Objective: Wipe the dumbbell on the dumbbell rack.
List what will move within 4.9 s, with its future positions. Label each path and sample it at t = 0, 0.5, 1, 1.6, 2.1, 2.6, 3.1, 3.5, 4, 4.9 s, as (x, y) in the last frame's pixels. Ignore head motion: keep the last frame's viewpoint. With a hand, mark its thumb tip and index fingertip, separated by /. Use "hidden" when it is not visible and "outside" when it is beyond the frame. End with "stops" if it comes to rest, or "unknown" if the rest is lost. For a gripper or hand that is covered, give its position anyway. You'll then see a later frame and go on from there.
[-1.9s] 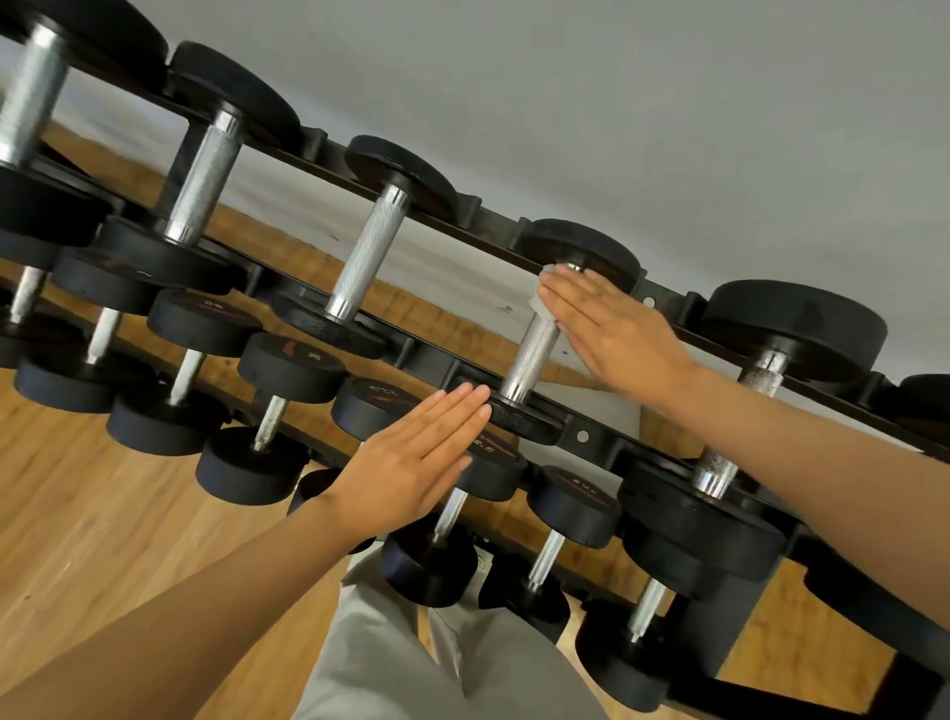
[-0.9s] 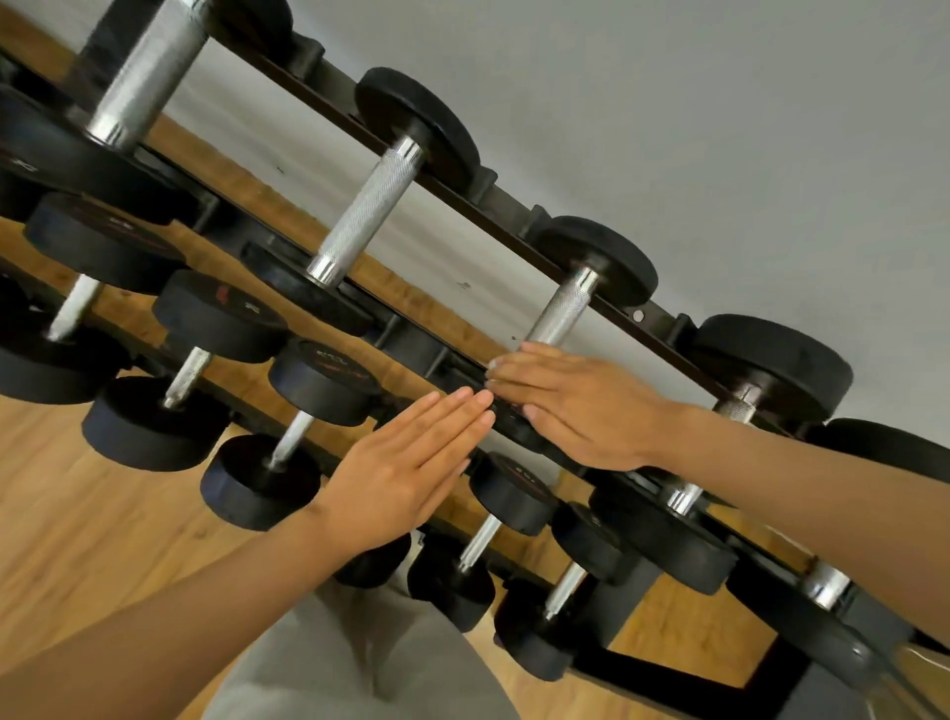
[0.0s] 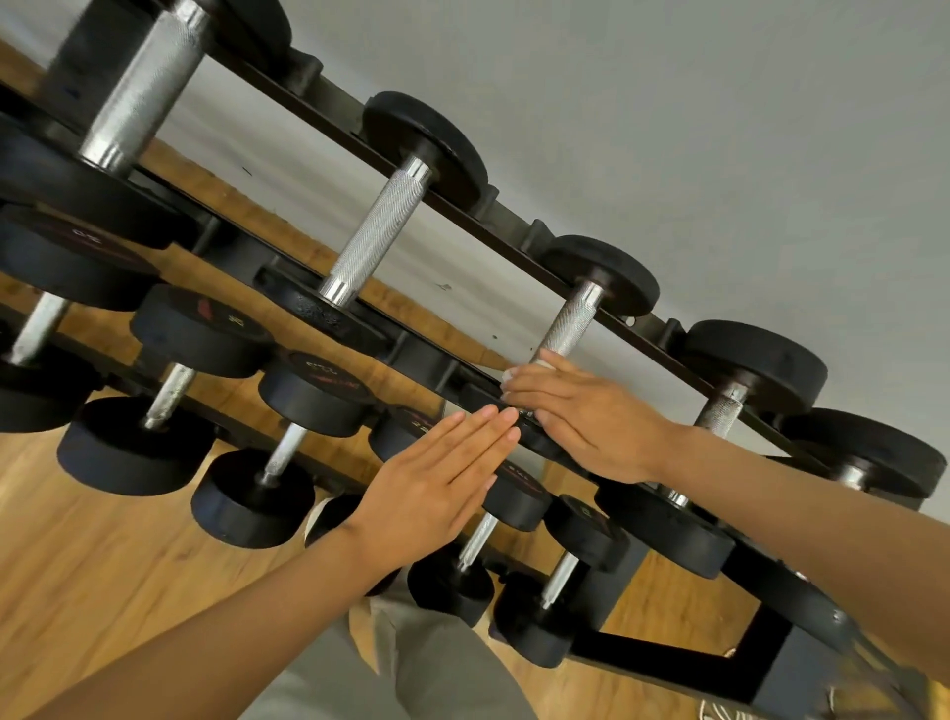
white cleaning wipe: (508, 380) (557, 325) (550, 361) hidden hidden hidden hidden (565, 326) (616, 257) (596, 258)
left hand: (489, 466)/(506, 417) (505, 462)/(505, 415) (460, 447)/(482, 407) (554, 258)/(617, 254) (571, 256)/(621, 258) (561, 255)/(621, 254) (555, 240)/(618, 253) (530, 254)/(579, 225) (529, 268)/(565, 227) (543, 295)/(569, 240)
right hand: (537, 407)/(507, 395) (557, 382)/(560, 325) (523, 373)/(567, 341) (555, 309)/(600, 310) (564, 292)/(599, 326) (558, 283)/(586, 319) (520, 347)/(589, 350) (544, 356)/(597, 308) (611, 294)/(634, 255) (614, 294)/(613, 249)

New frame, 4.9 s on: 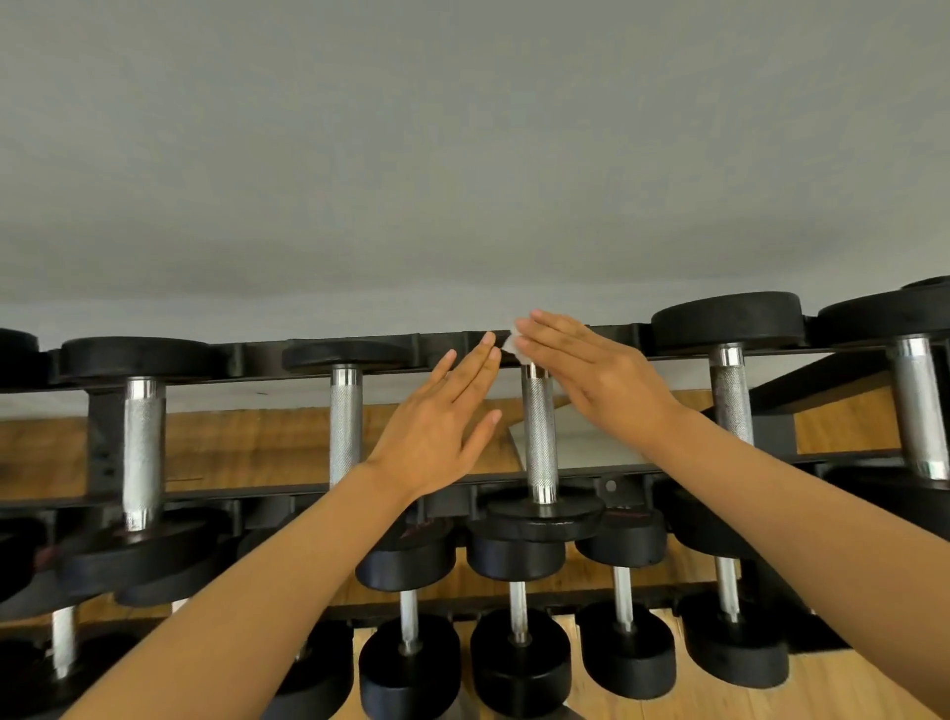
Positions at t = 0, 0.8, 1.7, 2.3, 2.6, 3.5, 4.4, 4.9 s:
white cleaning wipe: (517, 346) hidden (578, 341) (589, 355) (680, 367) (764, 300) (740, 326) (762, 295)
left hand: (494, 405)/(488, 346) (506, 411)/(489, 349) (501, 404)/(486, 346) (550, 397)/(528, 351) (609, 393)/(575, 351) (716, 370)/(684, 320) (727, 371)/(680, 322) (728, 379)/(685, 321)
right hand: (553, 362)/(524, 332) (529, 353)/(520, 326) (591, 372)/(581, 334) (598, 372)/(588, 352) (687, 389)/(678, 372) (756, 353)/(731, 319) (744, 341)/(729, 293) (775, 300)/(772, 261)

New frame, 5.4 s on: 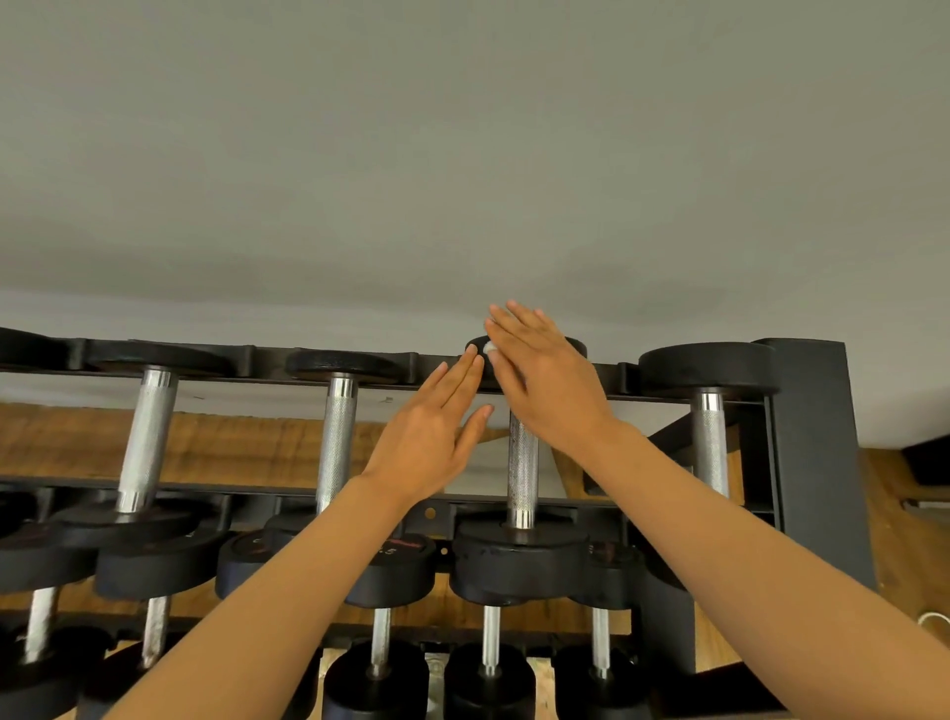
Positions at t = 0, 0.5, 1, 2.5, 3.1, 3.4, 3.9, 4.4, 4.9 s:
white cleaning wipe: (491, 349) (504, 339) (503, 352) (507, 456) (520, 460) (503, 454) (501, 489) (500, 502) (506, 506)
left hand: (491, 399)/(475, 356) (480, 413)/(471, 356) (474, 416)/(471, 358) (476, 399)/(490, 353) (475, 401)/(490, 353) (478, 401)/(490, 354) stops
right hand: (491, 352)/(489, 321) (507, 376)/(500, 341) (543, 394)/(505, 362) (511, 500)/(506, 497) (517, 446)/(495, 418) (510, 471)/(506, 439) (520, 511)/(505, 506) (543, 520)/(506, 510) (557, 519)/(511, 510)

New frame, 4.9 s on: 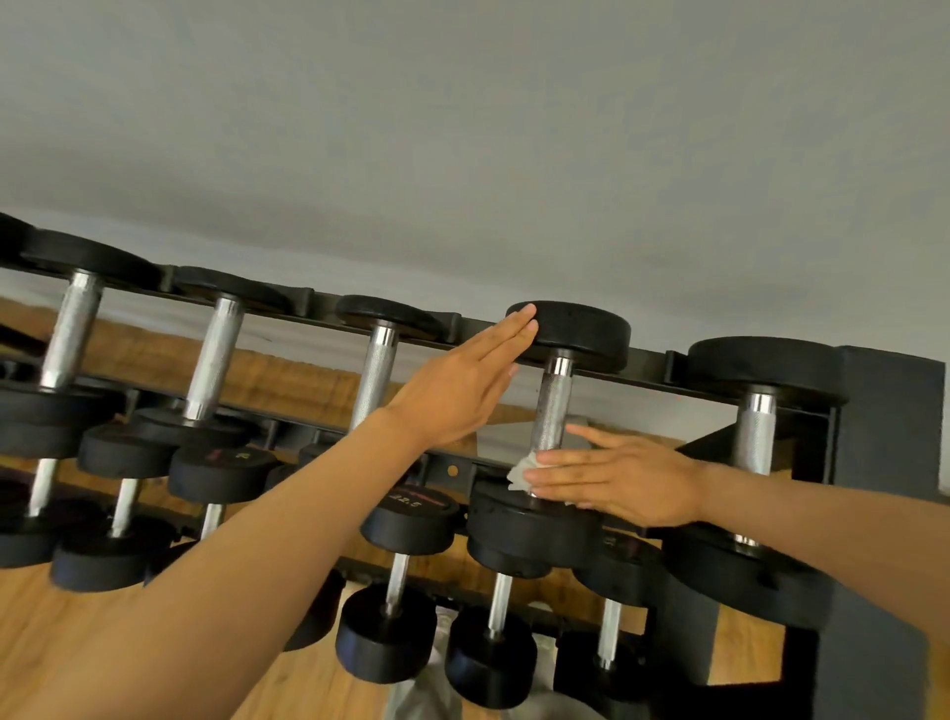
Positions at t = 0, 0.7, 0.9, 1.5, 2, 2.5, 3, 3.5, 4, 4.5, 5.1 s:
white cleaning wipe: (524, 474) (534, 439) (540, 442) (561, 447) (566, 454) (574, 446) (568, 452) (562, 404) (538, 420) (539, 506) (543, 486)
left hand: (513, 365)/(530, 317) (536, 373)/(551, 325) (540, 362)/(574, 322) (526, 342)/(572, 323) (524, 348)/(570, 323) (522, 345)/(569, 324) (523, 345)/(567, 326) (528, 345)/(574, 321) (534, 355)/(575, 318) (547, 380)/(569, 317) (547, 379)/(572, 319)
right hand: (574, 495)/(529, 478) (566, 469)/(541, 418) (530, 471)/(550, 402) (503, 391)/(582, 375) (503, 413)/(585, 428) (517, 414)/(555, 437) (495, 426)/(581, 418) (524, 452)/(548, 375) (548, 419)/(550, 418) (539, 548)/(536, 522) (505, 534)/(557, 492)

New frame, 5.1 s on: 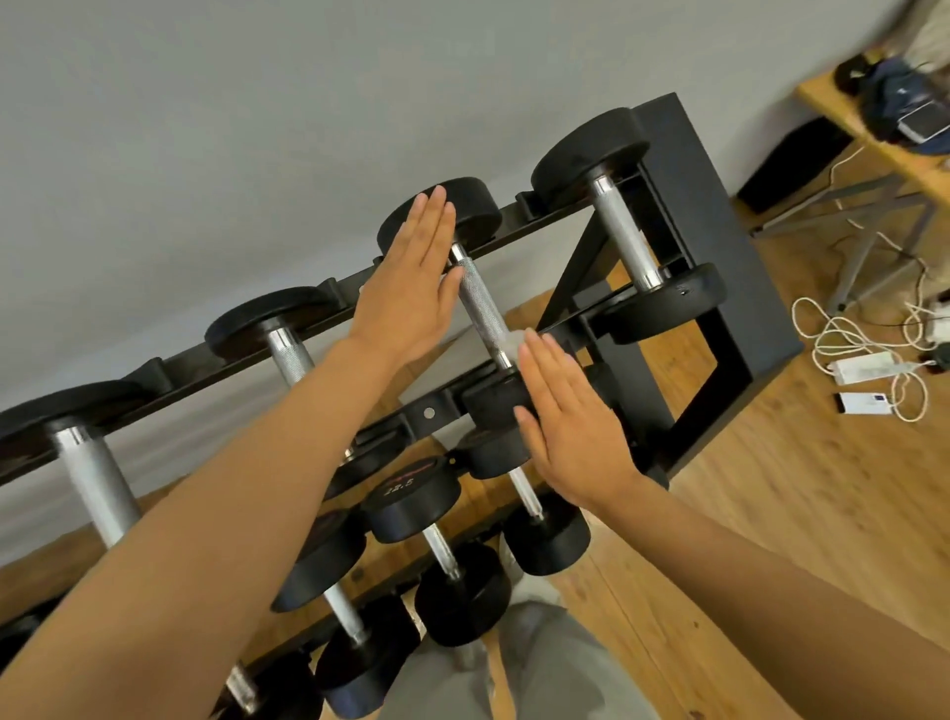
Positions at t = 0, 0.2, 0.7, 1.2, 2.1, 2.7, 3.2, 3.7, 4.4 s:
white cleaning wipe: (515, 346) (510, 358) (520, 355) (504, 371) (545, 340) (597, 358) (708, 278) (663, 271) (678, 272)
left hand: (457, 263)/(440, 201) (455, 262)/(440, 199) (456, 261)/(442, 198) (458, 261)/(441, 199) (457, 261)/(438, 201) (530, 375)/(512, 320) (575, 396)/(541, 353) (580, 385)/(531, 345) (571, 387)/(531, 345)
right hand: (516, 402)/(527, 342) (480, 429)/(504, 364) (490, 445)/(505, 376) (508, 443)/(497, 384) (561, 404)/(538, 358) (587, 376)/(577, 350) (700, 303)/(695, 287) (685, 308)/(666, 278) (715, 310)/(684, 285)

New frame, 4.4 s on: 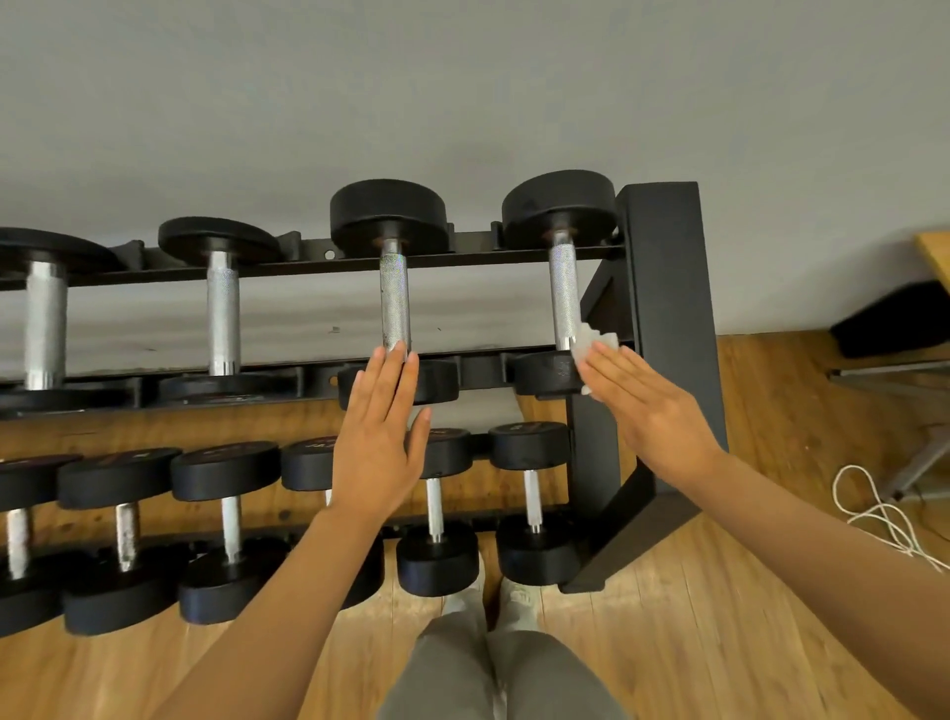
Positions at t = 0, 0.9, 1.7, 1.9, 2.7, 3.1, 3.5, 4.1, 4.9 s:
white cleaning wipe: (591, 346) (554, 350) (600, 340) (600, 345) (544, 271) (542, 274) (544, 277) (540, 258) (548, 296)
left hand: (424, 403)/(406, 350) (421, 395)/(404, 350) (420, 396)/(405, 351) (427, 386)/(397, 343) (434, 375)/(387, 341) stops
right hand: (620, 400)/(584, 358) (569, 405)/(544, 374) (597, 383)/(593, 348) (589, 349)/(581, 317) (575, 293)/(545, 284) (561, 294)/(544, 292) (559, 295)/(548, 296) (569, 287)/(546, 275) (572, 306)/(552, 305)

